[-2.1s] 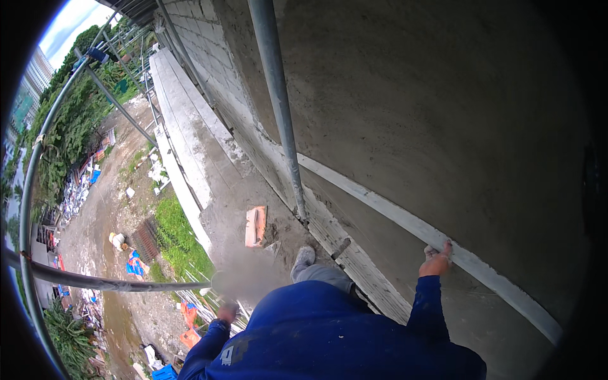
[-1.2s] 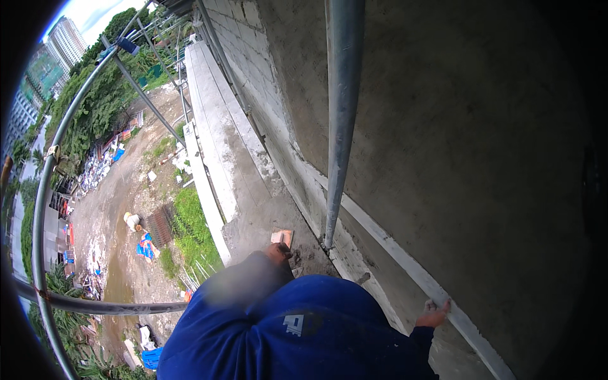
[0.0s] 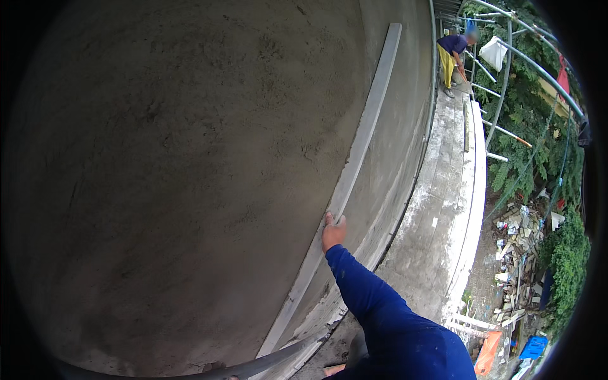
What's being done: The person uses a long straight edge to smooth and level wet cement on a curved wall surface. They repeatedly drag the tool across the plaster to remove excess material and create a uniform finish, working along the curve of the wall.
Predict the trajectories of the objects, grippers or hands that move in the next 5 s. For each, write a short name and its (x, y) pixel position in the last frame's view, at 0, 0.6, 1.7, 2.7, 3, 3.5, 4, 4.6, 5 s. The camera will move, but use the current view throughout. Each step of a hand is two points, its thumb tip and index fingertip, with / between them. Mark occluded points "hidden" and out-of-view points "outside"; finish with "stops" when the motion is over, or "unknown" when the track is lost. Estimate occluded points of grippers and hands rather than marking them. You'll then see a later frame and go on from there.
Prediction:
long aluminum straight edge: (336, 207) (353, 192) (360, 180) (318, 230) (356, 167) (325, 207) (297, 253) (349, 156) (308, 225)
left hand: (238, 379)/(222, 374) (254, 360)/(237, 353) (249, 353)/(233, 347) (244, 368)/(232, 363) (243, 360)/(231, 356) (244, 360)/(235, 356) (244, 369)/(235, 361) (245, 360)/(238, 360) (245, 367)/(238, 367)
right hand: (331, 211)/(339, 213) (357, 174)/(362, 180) (365, 153)/(369, 159) (306, 245)/(317, 245) (363, 135)/(369, 139) (335, 173)/(346, 180) (285, 273)/(296, 275) (358, 118)/(362, 119) (310, 195)/(320, 194)

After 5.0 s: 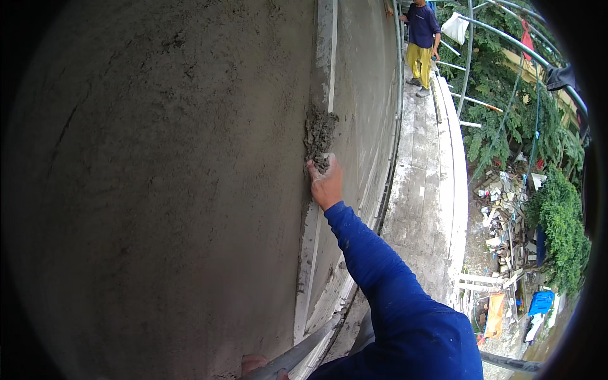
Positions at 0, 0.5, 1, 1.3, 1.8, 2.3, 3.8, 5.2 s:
long aluminum straight edge: (315, 190) (303, 212) (329, 164) (305, 229) (313, 207) (281, 251) (292, 235) (300, 253)
left hand: (277, 365)/(270, 367) (274, 369)/(264, 362) (282, 369)/(271, 370) (285, 365)/(272, 360) (282, 372)/(273, 366) (286, 365)/(268, 360) (284, 366)/(265, 362) (281, 330)/(291, 321)
right hand: (310, 162)/(319, 161) (295, 221)/(300, 213) (329, 132)/(339, 125) (300, 230)/(314, 217) (300, 173)/(308, 165) (279, 252)/(285, 241) (291, 206)/(298, 195) (306, 193)/(306, 180)

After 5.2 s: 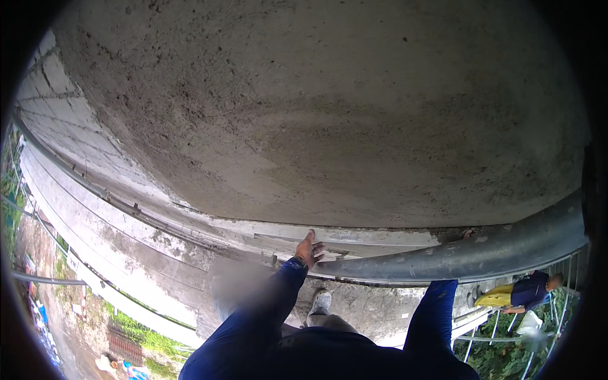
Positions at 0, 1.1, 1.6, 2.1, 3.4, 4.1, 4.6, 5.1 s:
long aluminum straight edge: (404, 237) (374, 242) (357, 235) (385, 240) (402, 231) (352, 199) (416, 222) (395, 213)
left hand: (310, 230)/(315, 235) (288, 224)/(295, 226) (245, 213)/(253, 213) (305, 228)/(310, 227) (313, 221)/(316, 222) (207, 188)/(215, 185) (323, 213)/(328, 215) (243, 194)/(248, 196)
right hand: (451, 233)/(457, 230) (456, 241)/(455, 238) (424, 244)/(426, 241) (468, 244)/(466, 242) (489, 241)/(487, 238) (457, 213)/(460, 199) (511, 230)/(508, 222) (486, 215)/(480, 207)

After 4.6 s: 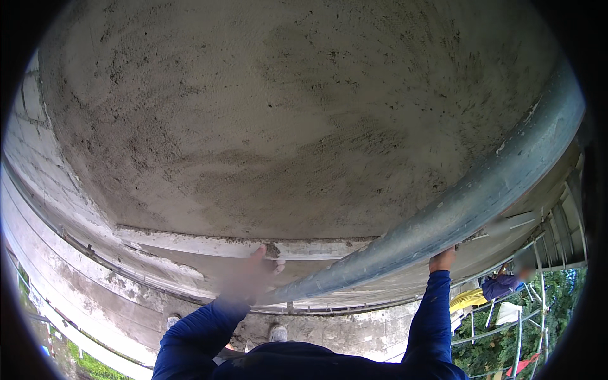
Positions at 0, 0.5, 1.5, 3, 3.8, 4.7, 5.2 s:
long aluminum straight edge: (347, 249) (321, 243) (381, 250) (328, 262) (208, 249) (102, 224) (45, 230)
left hand: (258, 249)/(264, 251) (187, 236)/(193, 237) (250, 248)/(260, 247) (155, 234)/(164, 231) (97, 176)/(98, 174) (26, 161)/(35, 158) unknown
right hand: (449, 239)/(446, 232) (415, 231)/(410, 226) (429, 246)/(427, 244) (353, 268)/(360, 261) (276, 282)/(272, 283) (268, 334)/(268, 333) (260, 344)/(257, 333)

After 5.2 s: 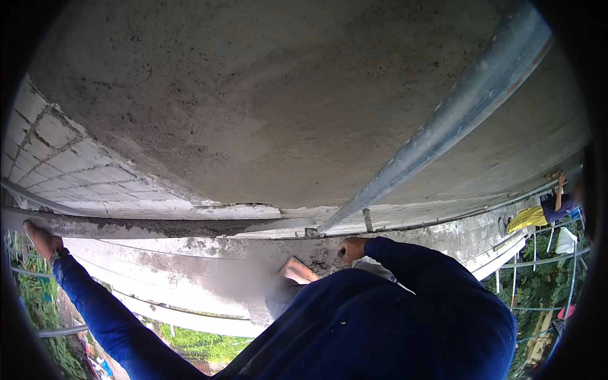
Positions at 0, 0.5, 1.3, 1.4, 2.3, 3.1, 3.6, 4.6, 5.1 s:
long aluminum straight edge: (109, 228) (113, 233) (119, 198) (121, 211) (420, 355) (420, 247) (400, 168) (344, 179) (323, 169)
left hand: (27, 223)/(34, 210) (37, 217)/(46, 202) (36, 190)/(64, 136) (35, 202)/(61, 144) outside/(543, 285) (453, 256)/(486, 151) (416, 157)/(424, 108) (406, 117)/(400, 78) unknown
right hand: (344, 262)/(339, 251) (331, 232)/(332, 225) (384, 234)/(394, 216) (385, 229)/(396, 210) (371, 370)/(374, 371) (290, 330)/(286, 335) (285, 336)/(279, 338) (318, 295)/(316, 298) (332, 300)/(338, 299)

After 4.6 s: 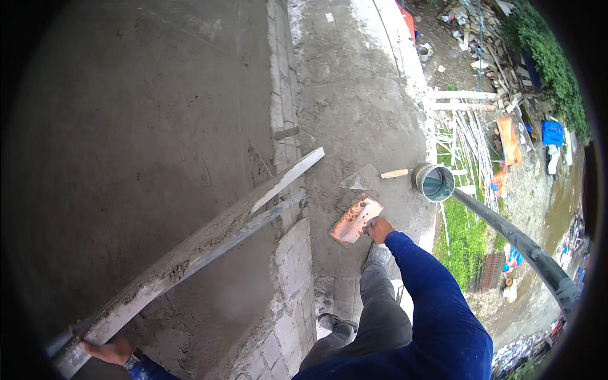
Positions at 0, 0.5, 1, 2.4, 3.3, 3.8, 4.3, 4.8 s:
long aluminum straight edge: (161, 277) (178, 267) (190, 259) (158, 283) (142, 299) (161, 275) (153, 275) (110, 356)
pointed trowel with wooden handle: (372, 177) (372, 177) (371, 189) (332, 224) (185, 289) (344, 200) (365, 181) (365, 181)
right hand: (364, 229)/(370, 230) (388, 193)/(390, 182) (389, 207)/(392, 204) (324, 219)/(329, 223) (243, 329)/(247, 315) (342, 219)/(348, 222) (363, 219)/(369, 212) (304, 273)/(311, 274)

